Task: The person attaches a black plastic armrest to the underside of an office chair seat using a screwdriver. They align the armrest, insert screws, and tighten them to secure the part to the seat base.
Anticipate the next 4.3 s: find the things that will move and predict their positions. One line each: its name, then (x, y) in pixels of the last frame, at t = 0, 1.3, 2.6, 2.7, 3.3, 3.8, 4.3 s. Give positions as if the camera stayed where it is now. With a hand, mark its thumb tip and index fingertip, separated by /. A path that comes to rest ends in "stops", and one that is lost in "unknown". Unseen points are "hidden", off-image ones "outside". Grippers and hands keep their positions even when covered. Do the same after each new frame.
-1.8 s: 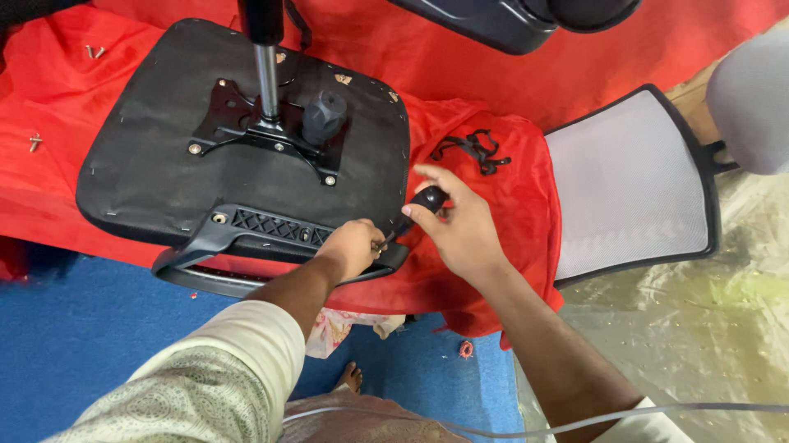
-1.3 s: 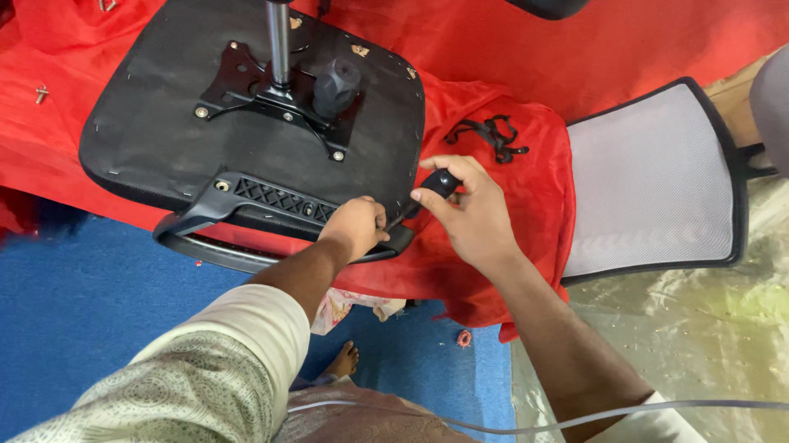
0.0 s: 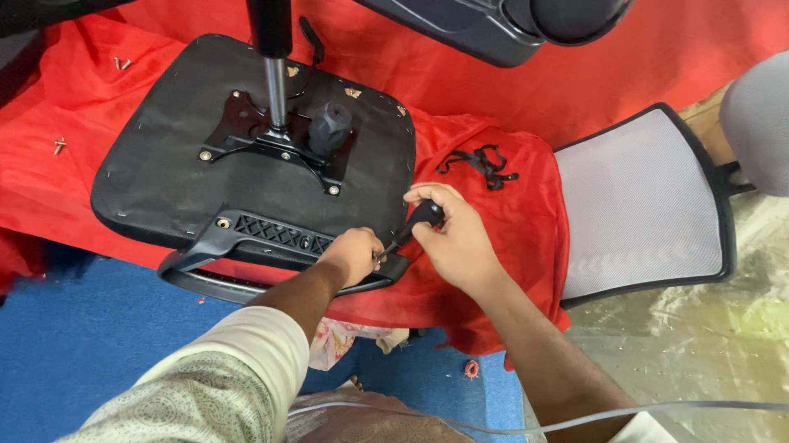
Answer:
right hand: (417, 226)/(407, 197) (407, 219)/(421, 212) (401, 219)/(407, 184) (404, 224)/(403, 185) (394, 232)/(393, 200) (395, 225)/(396, 193) (398, 224)/(402, 195)

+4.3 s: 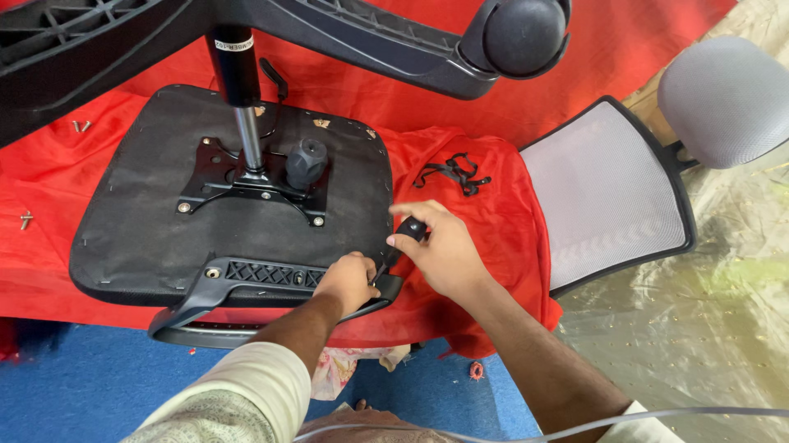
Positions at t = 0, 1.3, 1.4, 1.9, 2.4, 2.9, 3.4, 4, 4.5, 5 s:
left hand: (374, 295)/(370, 282) (373, 288)/(374, 281) (374, 290)/(372, 281) (376, 288)/(369, 278) (365, 282)/(375, 277) (368, 285)/(369, 280) (376, 284)/(376, 278) (382, 287)/(375, 278) (375, 285)/(377, 276) (370, 283)/(368, 274)
right hand: (394, 245)/(394, 217) (388, 243)/(382, 211) (391, 250)/(382, 222) (396, 251)/(385, 220) (394, 245)/(396, 210) (386, 247)/(383, 222) (382, 242)/(385, 226) (381, 251)/(383, 229) (381, 242)/(387, 220) (389, 246)/(397, 213)

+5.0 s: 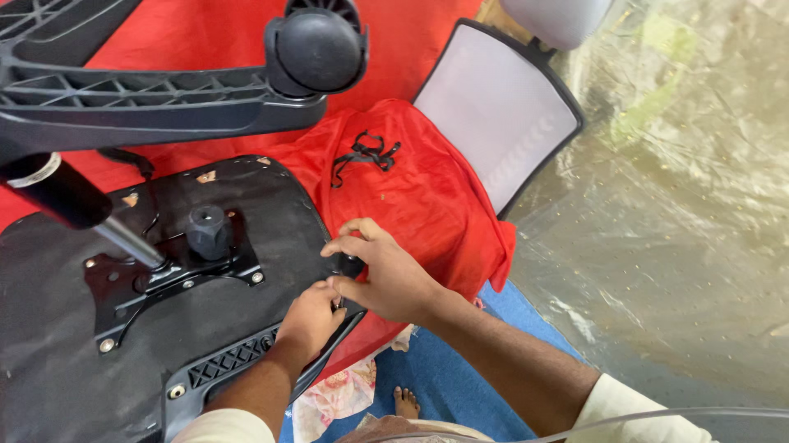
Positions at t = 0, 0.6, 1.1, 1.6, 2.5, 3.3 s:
black-handled screwdriver: (346, 267) (339, 270) (319, 272) (317, 271) (309, 276) (323, 278)
right hand: (337, 286)/(327, 253) (328, 289)/(324, 255) (303, 294)/(305, 256) (305, 288)/(289, 254) (315, 291)/(280, 255) (316, 293)/(298, 272)

